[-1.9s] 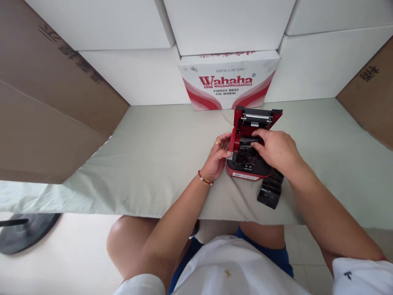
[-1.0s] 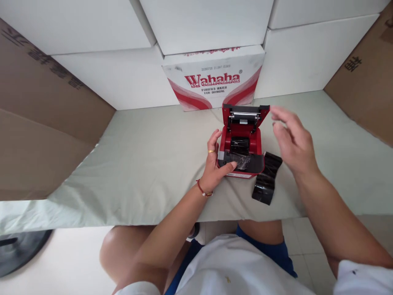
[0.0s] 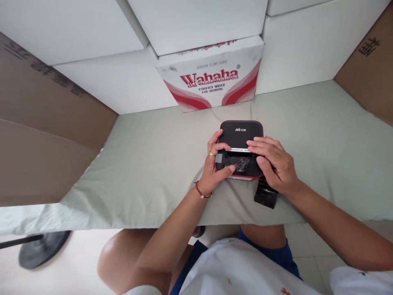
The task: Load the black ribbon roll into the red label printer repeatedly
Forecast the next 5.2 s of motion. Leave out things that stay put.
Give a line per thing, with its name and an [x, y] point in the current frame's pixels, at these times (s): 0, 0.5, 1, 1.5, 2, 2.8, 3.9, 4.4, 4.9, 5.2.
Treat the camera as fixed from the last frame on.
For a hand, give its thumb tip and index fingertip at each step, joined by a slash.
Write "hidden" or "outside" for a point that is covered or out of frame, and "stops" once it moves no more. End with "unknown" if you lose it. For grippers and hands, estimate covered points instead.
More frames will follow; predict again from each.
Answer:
black ribbon roll: [238, 145] [238, 145] [238, 145] [238, 145] [238, 145] [240, 143] [312, 146] [309, 155] stops
black ribbon roll: [266, 193] [266, 193] [266, 193] [266, 193] [266, 193] [266, 193] [266, 193] [276, 174] [314, 161] [243, 141]
left hand: [236, 167]/[230, 151] [220, 159]/[220, 140] [219, 156]/[210, 128] [218, 157]/[208, 127] [218, 156]/[212, 136] [215, 150]/[211, 142] [208, 146]/[205, 145] [230, 175]/[237, 171] [237, 179]/[245, 173] [241, 191]/[244, 176]
right hand: [258, 156]/[245, 150] [263, 172]/[248, 174] [261, 171]/[247, 174] [262, 170]/[248, 175] [261, 170]/[250, 176] [246, 139]/[244, 137] [327, 143]/[310, 151] [282, 159]/[275, 153] [299, 153]/[286, 142] [245, 138]/[237, 132]

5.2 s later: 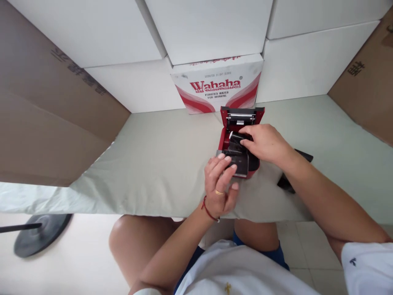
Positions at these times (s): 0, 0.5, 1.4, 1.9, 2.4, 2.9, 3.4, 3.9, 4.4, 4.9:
black ribbon roll: [239, 141] [235, 141] [231, 147] [235, 147] hidden hidden hidden hidden hidden hidden
left hand: [235, 184]/[237, 169] [239, 172]/[244, 164] [238, 173]/[243, 165] [239, 174]/[247, 167] [236, 174]/[245, 168] [234, 174]/[245, 167] [211, 162]/[219, 157] [211, 148]/[219, 160] [217, 151]/[214, 155] [215, 156]/[212, 137]
right hand: [242, 140]/[236, 135] [242, 139]/[238, 136] [236, 132]/[235, 137] [250, 124]/[241, 121] [253, 155]/[243, 149] [254, 158]/[243, 149] [248, 176]/[240, 169] [249, 176]/[240, 171] [248, 175]/[241, 165] [247, 175]/[242, 169]

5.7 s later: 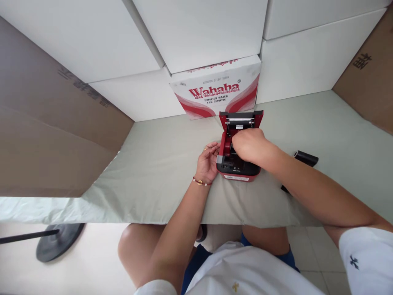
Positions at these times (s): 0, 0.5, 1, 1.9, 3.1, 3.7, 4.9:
black ribbon roll: [305, 161] [305, 161] [301, 162] [291, 166] [235, 150] [235, 150] hidden
black ribbon roll: [236, 148] [235, 144] [241, 152] [263, 181] stops
left hand: [216, 148]/[215, 144] [206, 142]/[200, 157] [215, 144]/[204, 151] [210, 161]/[207, 165] [249, 181]/[254, 171] [252, 190]/[251, 172] [254, 193]/[250, 173]
right hand: [234, 148]/[235, 147] [240, 147]/[237, 138] unknown

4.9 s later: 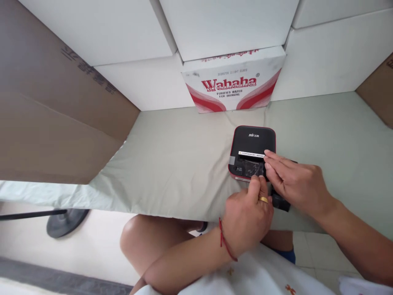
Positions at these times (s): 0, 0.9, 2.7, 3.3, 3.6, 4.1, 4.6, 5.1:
black ribbon roll: [281, 200] [281, 200] [281, 200] [286, 180] [283, 177] [298, 179] [254, 148] [250, 144]
left hand: [266, 197]/[263, 176] [233, 158]/[227, 137] [230, 154]/[227, 149] stops
right hand: [270, 163]/[262, 159] [272, 195]/[259, 184] unknown

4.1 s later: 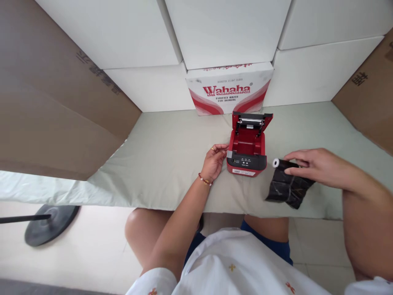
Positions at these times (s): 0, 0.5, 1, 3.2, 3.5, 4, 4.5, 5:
black ribbon roll: [285, 171] [248, 146] [244, 143] [240, 142] [240, 142] [240, 142] hidden hidden
left hand: [227, 151]/[224, 147] [227, 152]/[224, 147] [227, 151]/[225, 148] [225, 160]/[224, 139] [244, 157]/[245, 148] [242, 165]/[248, 159] [237, 165]/[245, 160] [237, 166]/[243, 161]
right hand: [281, 168]/[279, 163] [250, 144]/[249, 140] [246, 141]/[247, 140] [263, 149]/[257, 138] [280, 119]/[270, 120] [266, 117]/[256, 111] [264, 143]/[252, 137] [259, 151]/[248, 144]

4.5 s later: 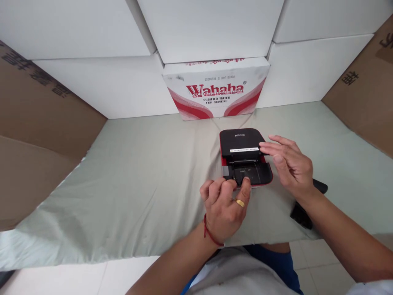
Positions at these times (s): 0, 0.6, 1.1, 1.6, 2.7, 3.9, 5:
black ribbon roll: [314, 192] [314, 192] [314, 192] [314, 192] [314, 192] hidden [239, 160]
black ribbon roll: hidden hidden hidden hidden [246, 153] hidden [284, 228]
left hand: [241, 186]/[251, 180] [240, 187]/[248, 180] [222, 167]/[216, 153] [225, 171]/[208, 141] [227, 169]/[220, 148] [226, 168]/[220, 149] [224, 165]/[217, 152]
right hand: [274, 157]/[258, 150] [266, 165]/[253, 159] [268, 194]/[252, 183] [265, 194]/[254, 184] [251, 156]/[249, 149] unknown

